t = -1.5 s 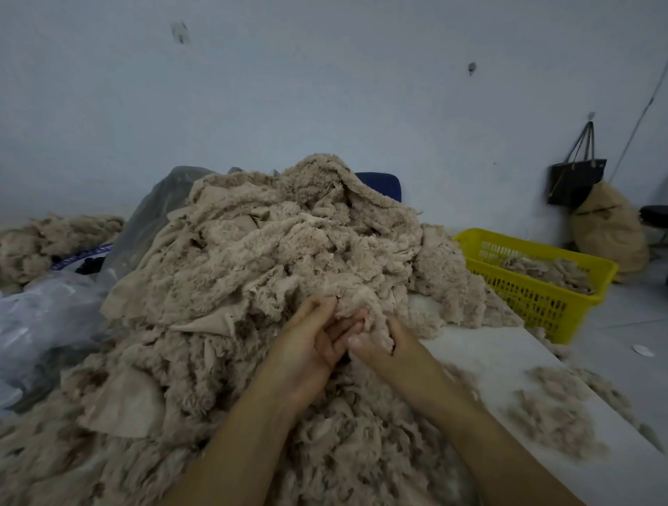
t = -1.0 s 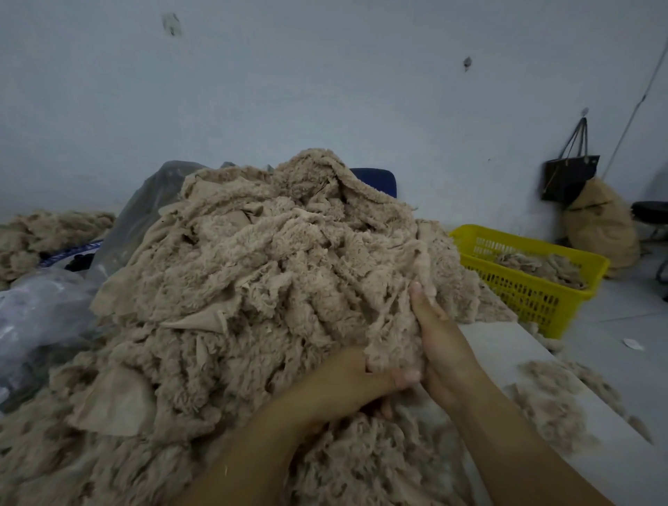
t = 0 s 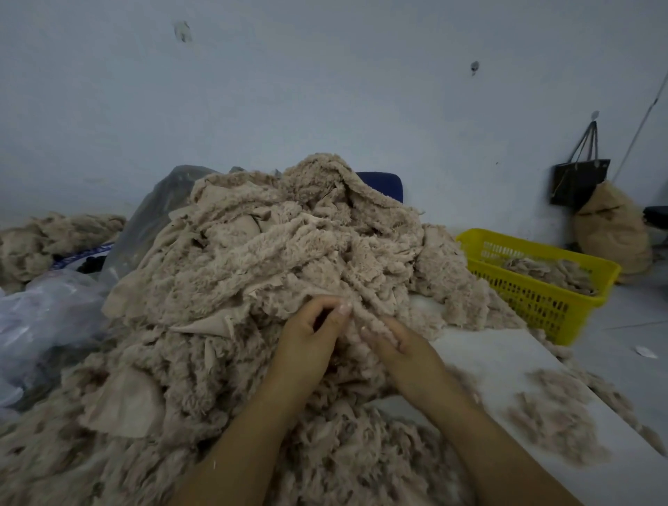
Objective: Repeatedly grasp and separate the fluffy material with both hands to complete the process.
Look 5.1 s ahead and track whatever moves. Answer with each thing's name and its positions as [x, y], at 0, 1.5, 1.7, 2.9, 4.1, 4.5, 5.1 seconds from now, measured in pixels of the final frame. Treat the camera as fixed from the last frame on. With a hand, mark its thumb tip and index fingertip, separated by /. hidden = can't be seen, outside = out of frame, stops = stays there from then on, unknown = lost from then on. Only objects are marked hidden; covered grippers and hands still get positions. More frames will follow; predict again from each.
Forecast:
beige plush panel with smooth backing: [350, 318] [351, 312] [348, 308] [326, 314] [395, 303] [366, 333] [393, 316]
left hand: [347, 302]/[356, 309] [317, 307]/[314, 319] [305, 295]/[308, 312] [294, 276]/[301, 270] [387, 310]/[376, 340] [360, 302]/[380, 300] [320, 280]/[376, 291]
right hand: [360, 327]/[355, 322] [362, 331]/[364, 323] [376, 321]/[380, 324] [366, 318]/[356, 359] [422, 309]/[399, 289] [382, 315]/[357, 309] [401, 301]/[378, 293]

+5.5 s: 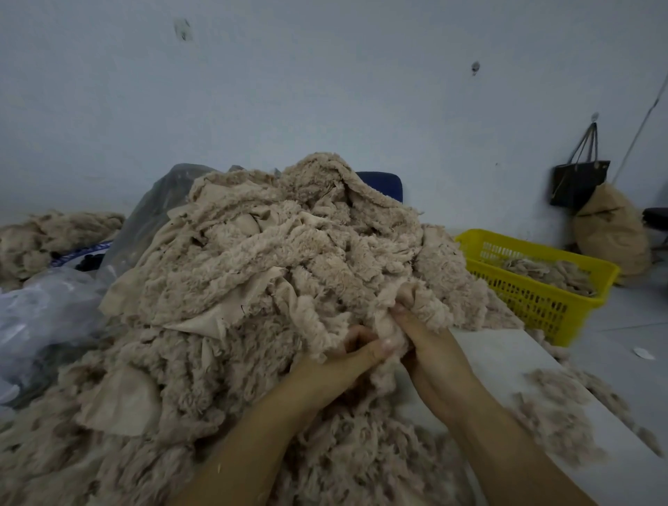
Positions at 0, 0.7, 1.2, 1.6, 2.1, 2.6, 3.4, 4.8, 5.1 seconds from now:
beige plush panel with smooth backing: [391, 323] [384, 343] [353, 372] [358, 356] [381, 347] [386, 345] [377, 343] [362, 337] [368, 335]
left hand: [399, 333]/[390, 352] [363, 304]/[385, 340] [360, 313]/[378, 342] [343, 308]/[350, 312] [362, 316]/[365, 335] [372, 323]/[374, 345] [387, 313]/[370, 337] [337, 298]/[354, 298] [328, 295]/[343, 302]
right hand: [393, 305]/[382, 295] [374, 321]/[353, 324] [317, 385]/[314, 357] [377, 311]/[350, 333] [407, 302]/[387, 302] [421, 299]/[401, 298] [384, 304]/[381, 339] [380, 314]/[362, 325] [413, 299]/[385, 317]

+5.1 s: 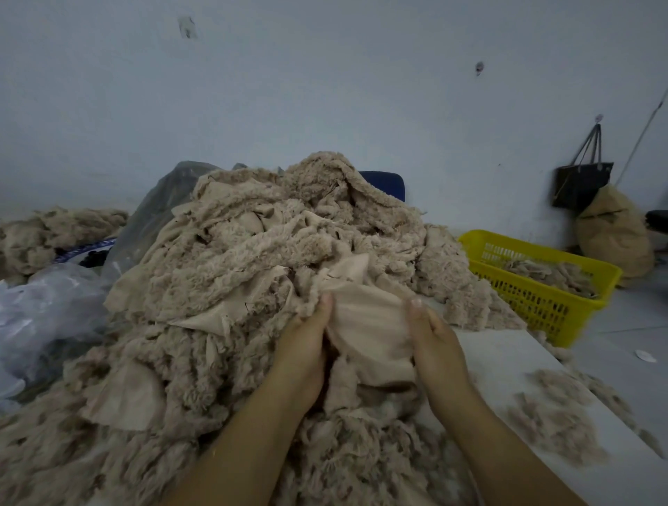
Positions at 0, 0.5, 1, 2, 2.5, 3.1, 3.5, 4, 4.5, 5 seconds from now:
beige plush panel with smooth backing: [371, 332] [361, 339] [366, 359] [353, 343] [356, 343] [358, 362] [344, 365] [326, 336] [380, 351] [415, 291]
left hand: [332, 292]/[346, 299] [328, 289]/[353, 301] [349, 289]/[362, 303] [315, 278]/[338, 306] [320, 279]/[338, 303] [369, 300]/[375, 312] [350, 286]/[373, 304] [267, 281]/[301, 278] [391, 318]/[383, 303] [307, 278]/[339, 305]
right hand: [415, 297]/[387, 314] [383, 302]/[360, 326] [432, 302]/[422, 319] [389, 303]/[379, 340] [405, 291]/[416, 336] [393, 301]/[377, 290] [430, 289]/[410, 303] [345, 339]/[337, 347] [398, 306]/[371, 308] [438, 279]/[406, 284]

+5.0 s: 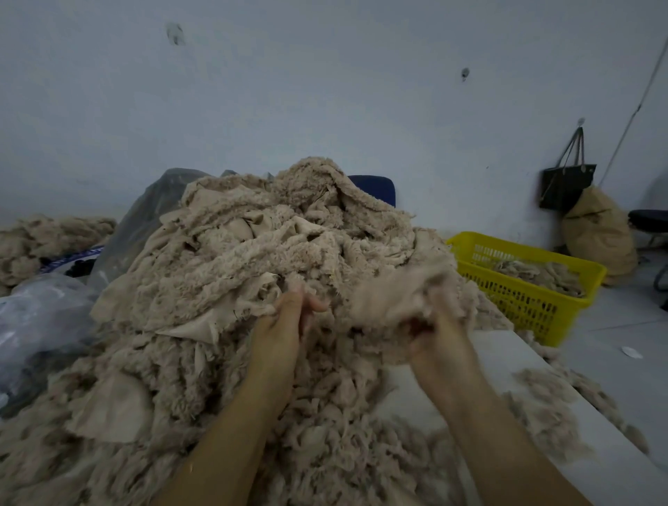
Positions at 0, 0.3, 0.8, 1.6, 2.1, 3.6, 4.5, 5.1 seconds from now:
beige plush panel with smooth backing: [402, 295] [469, 301] stops
beige plush fabric strip: hidden [352, 318] [333, 307] [352, 329] [319, 330] [338, 312] [335, 359] [367, 355]
left hand: [295, 284]/[327, 310] [364, 328]/[371, 346] [343, 308]/[355, 321] [367, 319]/[372, 315] [295, 288]/[336, 294] [361, 354]/[368, 352] [307, 297]/[330, 305] [340, 305]/[355, 309]
right hand: [424, 283]/[394, 288] [375, 323]/[369, 322] [346, 355]/[346, 373] [387, 303]/[378, 328] [341, 340]/[353, 361] [359, 319]/[333, 333] [336, 341]/[352, 367] [368, 313]/[361, 305]

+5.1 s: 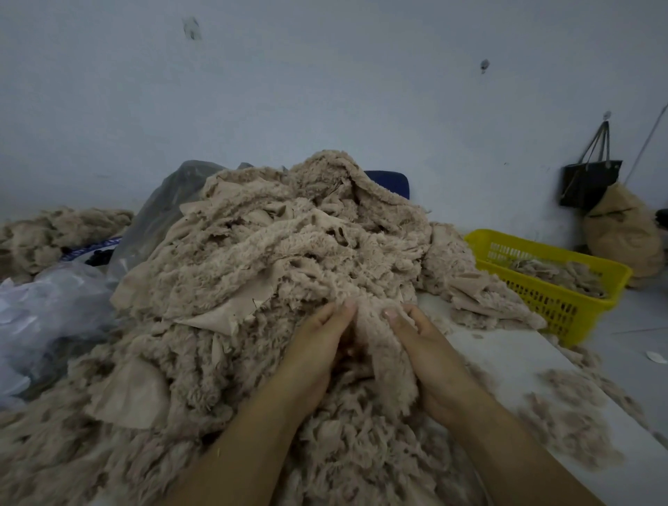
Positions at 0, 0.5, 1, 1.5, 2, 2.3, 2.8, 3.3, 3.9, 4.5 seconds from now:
beige plush fabric strip: [384, 349] [384, 337] [365, 345] [359, 321] [361, 345] [375, 344] [357, 316] [348, 313] [362, 301] [358, 296]
left hand: [357, 298]/[372, 303] [313, 274]/[345, 318] [324, 290]/[331, 295] [354, 306]/[367, 322] [308, 288]/[329, 293] [314, 284]/[320, 308] [350, 295]/[359, 319] [333, 287]/[353, 301] [357, 290]/[352, 289] [342, 279]/[352, 292]
right hand: [386, 306]/[378, 299] [408, 295]/[403, 285] [365, 324]/[372, 321] [353, 338]/[365, 347] [373, 336]/[388, 342] [385, 325]/[388, 327] [375, 304]/[383, 315] [365, 318]/[368, 343] [378, 283]/[377, 289] [360, 265]/[354, 284]

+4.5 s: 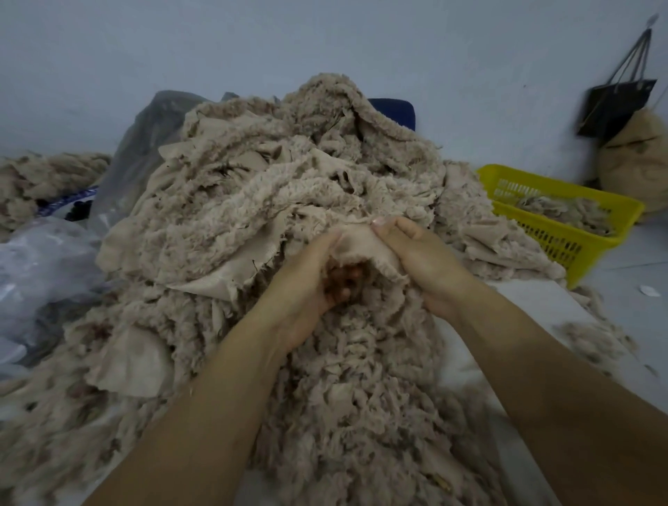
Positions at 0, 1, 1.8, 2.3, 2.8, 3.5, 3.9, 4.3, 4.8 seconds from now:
beige plush fabric strip: [367, 252] [358, 243] [380, 260] [364, 277] [352, 283] [362, 277] [357, 268] [353, 272] [357, 258]
left hand: [350, 235]/[361, 248] [290, 204]/[307, 204] [369, 244]/[367, 250] [385, 273]/[405, 272] [329, 243]/[340, 247] [334, 231]/[349, 242] [303, 217]/[327, 220] [330, 251]/[353, 250] [330, 215]/[347, 217]
right hand: [370, 217]/[362, 239] [408, 228]/[400, 238] [431, 220]/[396, 233] [353, 253]/[356, 281] [357, 253]/[368, 283] [370, 250]/[387, 282] [373, 251]/[396, 283] [347, 239]/[339, 254] [366, 255]/[355, 265]

